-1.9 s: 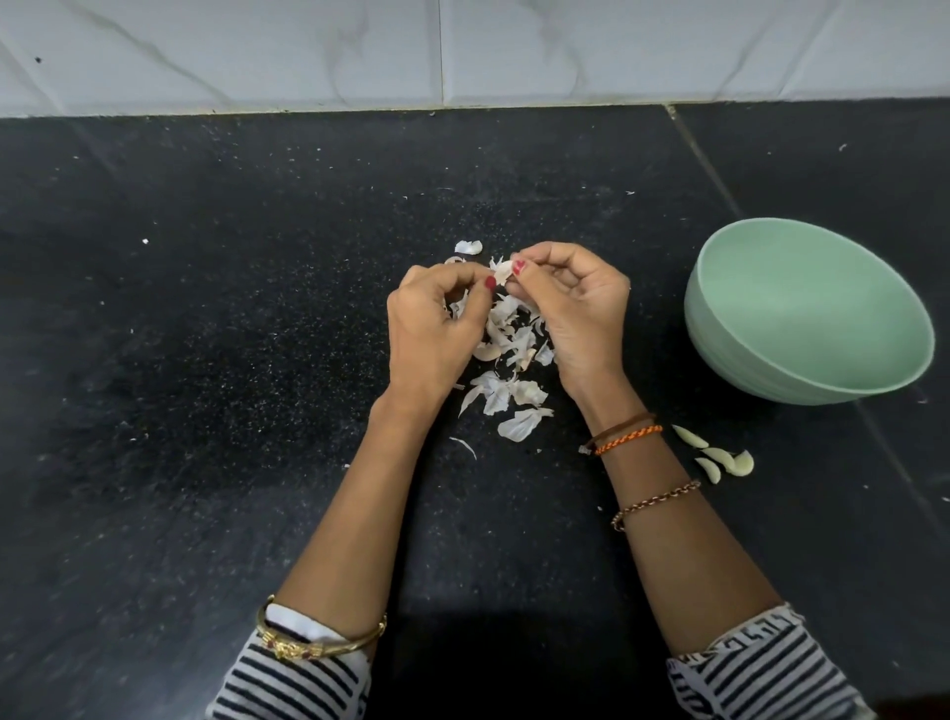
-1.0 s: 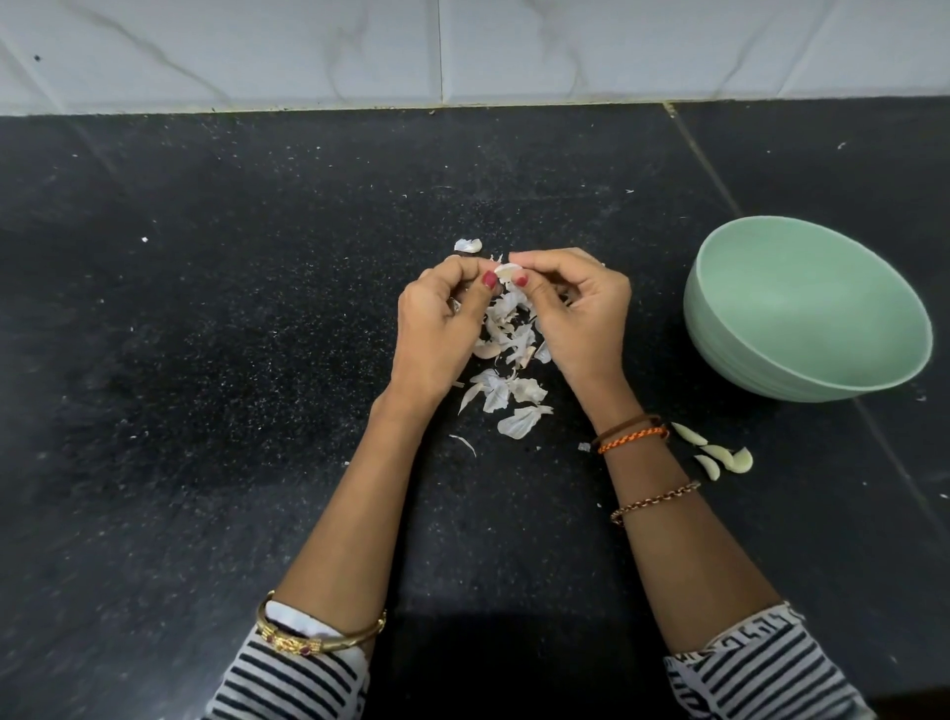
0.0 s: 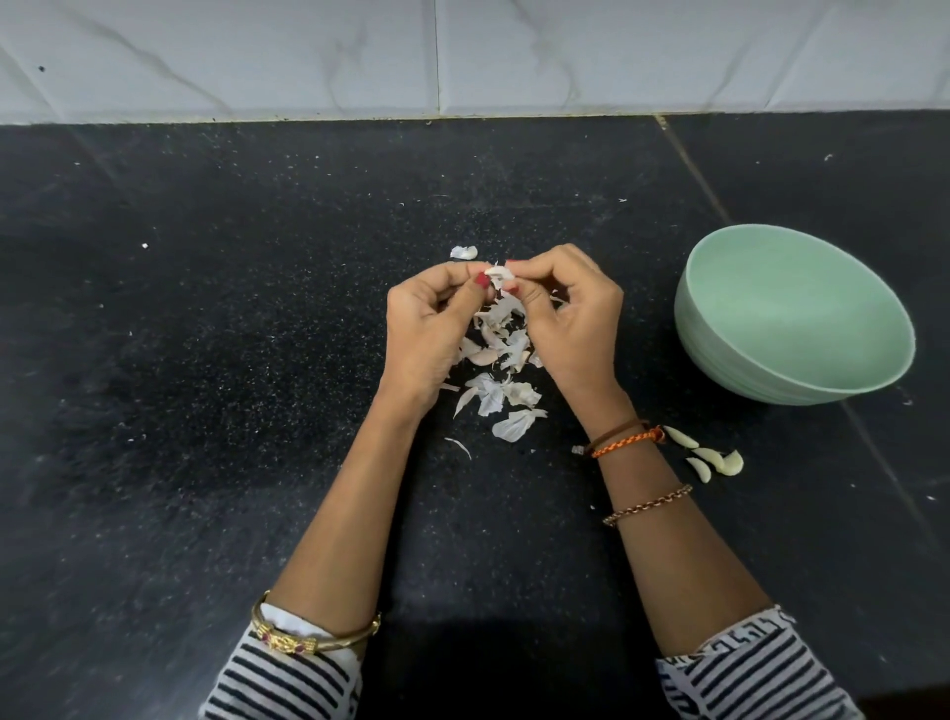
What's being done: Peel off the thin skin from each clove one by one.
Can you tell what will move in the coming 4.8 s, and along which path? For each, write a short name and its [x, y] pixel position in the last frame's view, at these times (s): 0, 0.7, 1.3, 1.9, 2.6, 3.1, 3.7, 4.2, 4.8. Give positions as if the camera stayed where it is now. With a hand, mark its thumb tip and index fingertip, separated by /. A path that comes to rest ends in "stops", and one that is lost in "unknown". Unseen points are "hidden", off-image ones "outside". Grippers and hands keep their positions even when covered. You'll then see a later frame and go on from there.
small garlic clove: [499, 275] [529, 254] [503, 274] [499, 283] [493, 285] [517, 253] [494, 287] [506, 302] [511, 281]
left hand: [485, 276]/[500, 275] [490, 272]/[497, 286] [489, 282]/[500, 281] [484, 292]/[494, 294] [489, 298]/[475, 312] [478, 287]/[464, 323] [479, 280]/[486, 277] [492, 287]/[499, 304] [509, 288]/[510, 290]
right hand: [515, 269]/[508, 269] [537, 257]/[522, 244] [516, 276]/[508, 263] [511, 281]/[507, 272] [501, 287]/[496, 287] [525, 264]/[521, 239] [508, 281]/[503, 270] [510, 293]/[502, 289] [522, 280]/[519, 274]

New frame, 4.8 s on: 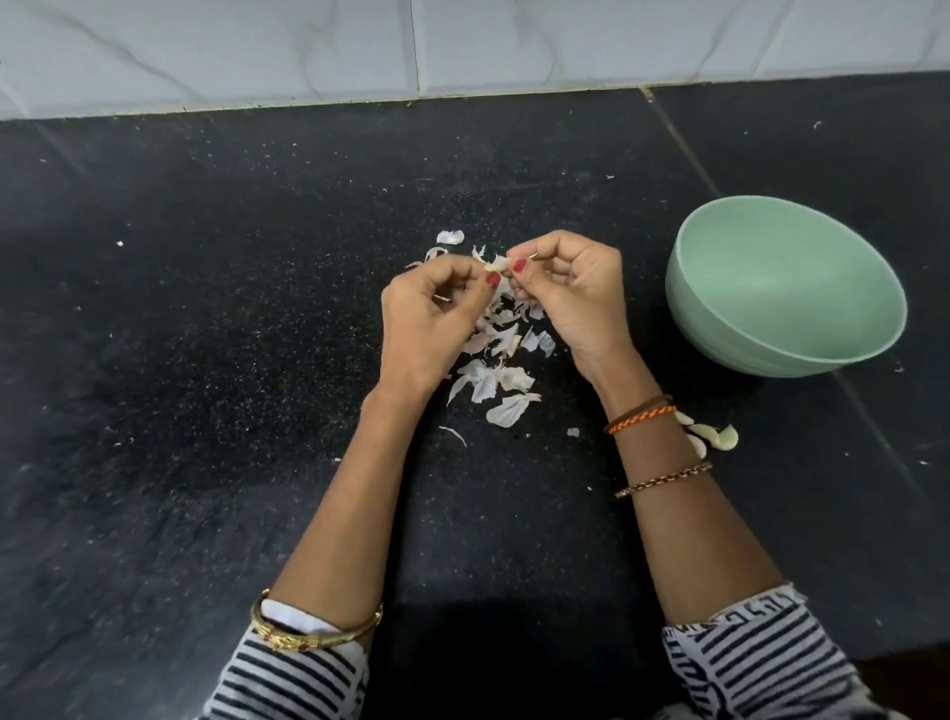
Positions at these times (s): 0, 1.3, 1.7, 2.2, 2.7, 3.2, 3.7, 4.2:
small garlic clove: [499, 264] [508, 247] [492, 264] [496, 263] [488, 270] [501, 248] [493, 258] [496, 267]
left hand: [497, 271]/[498, 274] [471, 261]/[470, 302] [474, 261]/[486, 261] [481, 259]/[495, 271] [472, 266]/[485, 278] [483, 259]/[490, 260] [492, 261]/[486, 247] [489, 267]/[490, 250]
right hand: [510, 262]/[507, 257] [517, 254]/[512, 246] [504, 258]/[501, 254] [510, 258]/[507, 248] [502, 264]/[499, 263] [510, 249]/[508, 241] [499, 256]/[500, 228] [504, 265]/[489, 263]

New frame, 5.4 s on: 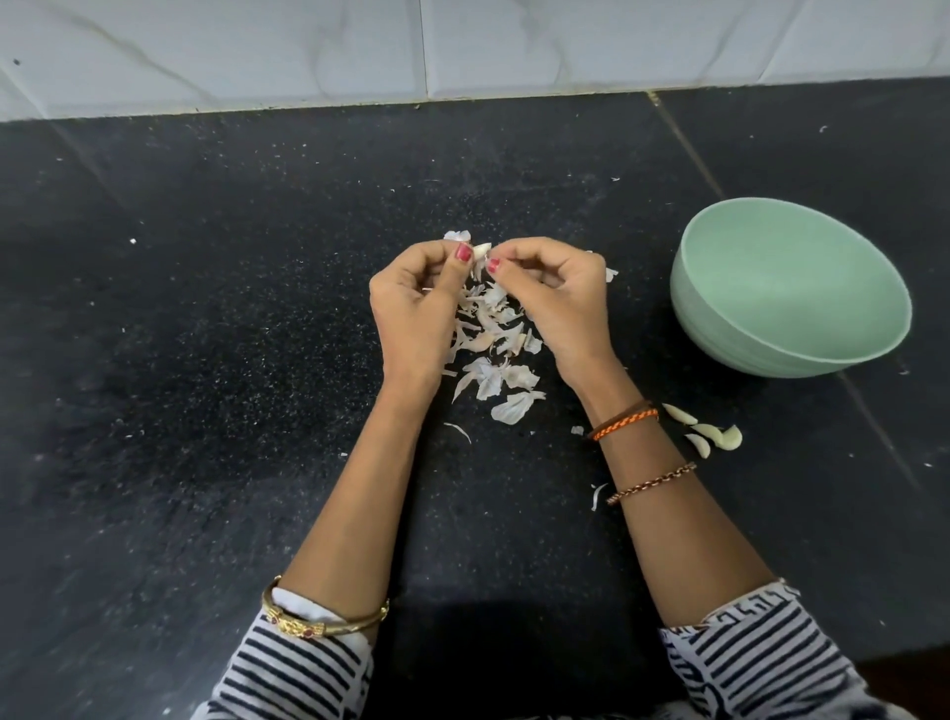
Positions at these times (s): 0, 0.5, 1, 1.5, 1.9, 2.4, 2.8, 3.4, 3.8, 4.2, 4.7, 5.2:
small garlic clove: [481, 251] [484, 256] [470, 255] [484, 268] [483, 275] [501, 258] [502, 271] [486, 276] [476, 273] [484, 271] [481, 271] [531, 310]
left hand: [461, 248]/[470, 248] [465, 248]/[475, 262] [452, 241]/[455, 281] [465, 250]/[472, 279] [465, 251]/[466, 301] [469, 270]/[466, 247] [484, 263]/[491, 254] [470, 262]/[460, 255] [461, 261]/[437, 243] [468, 264]/[438, 239] [466, 270]/[448, 243] [476, 255]/[486, 304]
right hand: [492, 263]/[487, 247] [490, 266]/[481, 271] [489, 278]/[499, 287] [490, 258]/[484, 232] [484, 269]/[505, 220] [510, 254]/[514, 225] [518, 250]/[509, 226] [494, 264]/[494, 241] [520, 247]/[510, 278] [475, 276]/[484, 262] [482, 274]/[480, 272] [524, 250]/[518, 241]

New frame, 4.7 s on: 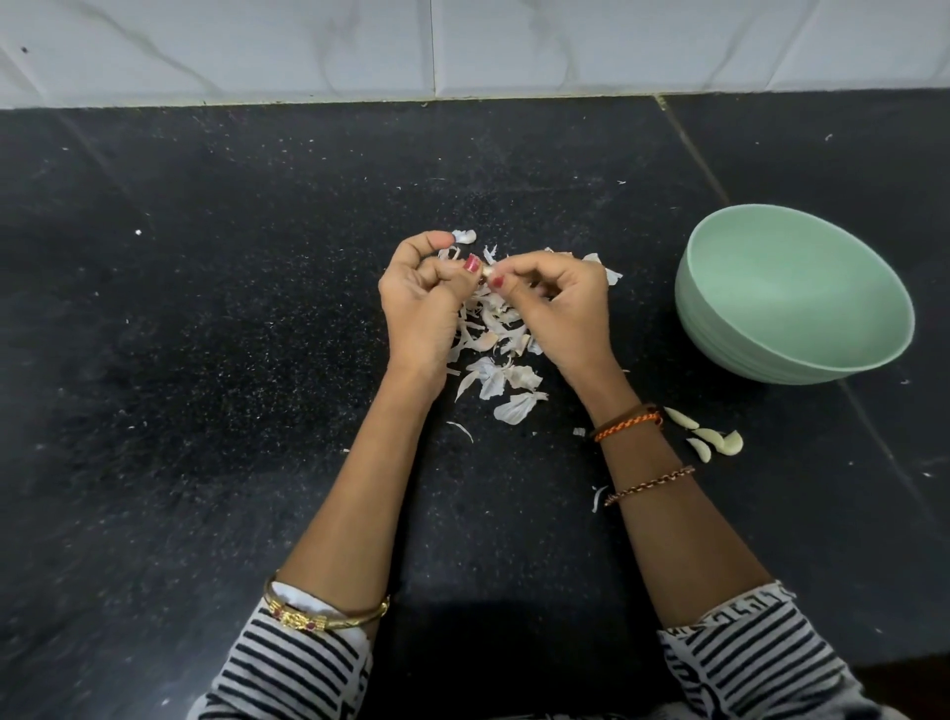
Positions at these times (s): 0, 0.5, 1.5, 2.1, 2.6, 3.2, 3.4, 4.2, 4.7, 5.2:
small garlic clove: [487, 272] [536, 312] [647, 403] [678, 445] [703, 478] stops
small garlic clove: hidden hidden hidden hidden hidden [479, 285] [500, 245] [495, 241] [490, 249] [486, 261]
left hand: [472, 270]/[455, 242] [483, 255]/[491, 304] [514, 322]/[526, 299] [484, 344]/[508, 310] [438, 291]/[465, 251] [422, 237]/[439, 215] [429, 233]/[441, 214] [482, 248]/[484, 217] [480, 254]/[481, 226] [485, 263]/[482, 246]
right hand: [488, 274]/[486, 272] [530, 251]/[525, 242] [654, 417]/[657, 418] [729, 446]/[717, 408] [569, 318]/[549, 289] [470, 284]/[468, 281] [503, 240]/[485, 222] [503, 240]/[507, 200] [493, 251]/[496, 225] [494, 260]/[491, 245]

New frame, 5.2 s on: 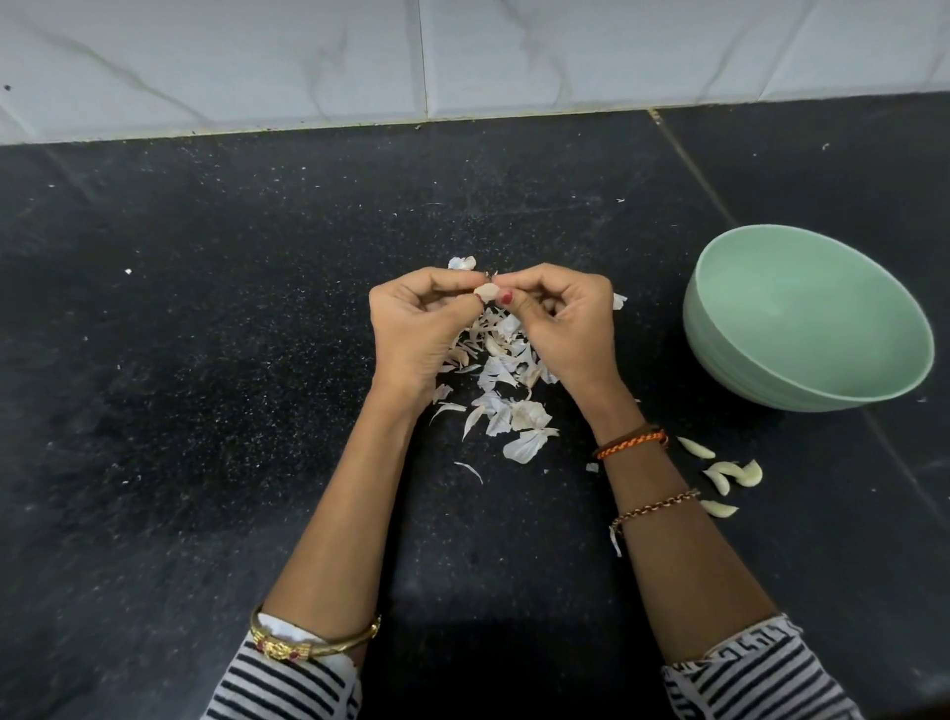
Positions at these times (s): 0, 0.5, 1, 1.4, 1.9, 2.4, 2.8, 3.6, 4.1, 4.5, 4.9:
small garlic clove: [488, 292] [499, 282] [499, 283] [496, 298] [496, 297] [491, 305] [499, 298] [492, 284] [488, 281] [496, 284] [513, 257]
left hand: [487, 295]/[484, 279] [490, 288]/[483, 265] [491, 292]/[484, 269] [488, 300]/[488, 278] [494, 293]/[489, 264] [503, 302]/[499, 286] [470, 299]/[488, 293] [482, 276]/[493, 276] [473, 281]/[480, 263] [485, 285]/[496, 282] [486, 287]/[485, 328]
right hand: [496, 290]/[493, 275] [498, 278]/[493, 250] [492, 291]/[503, 276] [484, 304]/[488, 297] [488, 295]/[487, 277] [485, 312]/[492, 307] [497, 288]/[500, 286] [491, 284]/[484, 271] [498, 281]/[493, 268] [495, 285]/[496, 272] [518, 269]/[517, 247]

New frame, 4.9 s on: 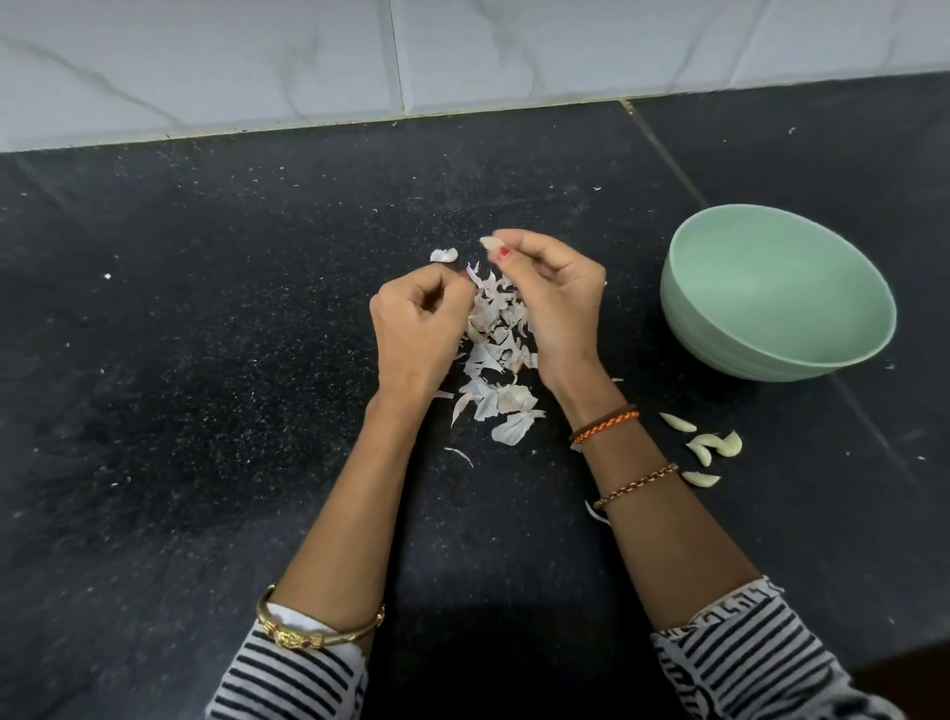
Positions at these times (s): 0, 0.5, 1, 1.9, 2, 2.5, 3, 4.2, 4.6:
small garlic clove: [493, 245] [473, 264] [474, 270] [475, 271] [477, 272] [491, 270] [514, 244] [485, 284] [502, 263]
left hand: [467, 275]/[468, 316] [461, 265]/[459, 253] [463, 267]/[449, 256] [468, 271]/[455, 261] [467, 272]/[457, 262] [487, 275]/[484, 261] [465, 270]/[482, 275] [469, 291]/[479, 295] [483, 277]/[497, 276]
right hand: [499, 256]/[496, 236] [481, 275]/[482, 241] [482, 276]/[481, 250] [482, 273]/[479, 255] [481, 273]/[480, 257] [492, 277]/[494, 263] [517, 264]/[514, 245] [506, 272]/[493, 267] [497, 263]/[493, 262]

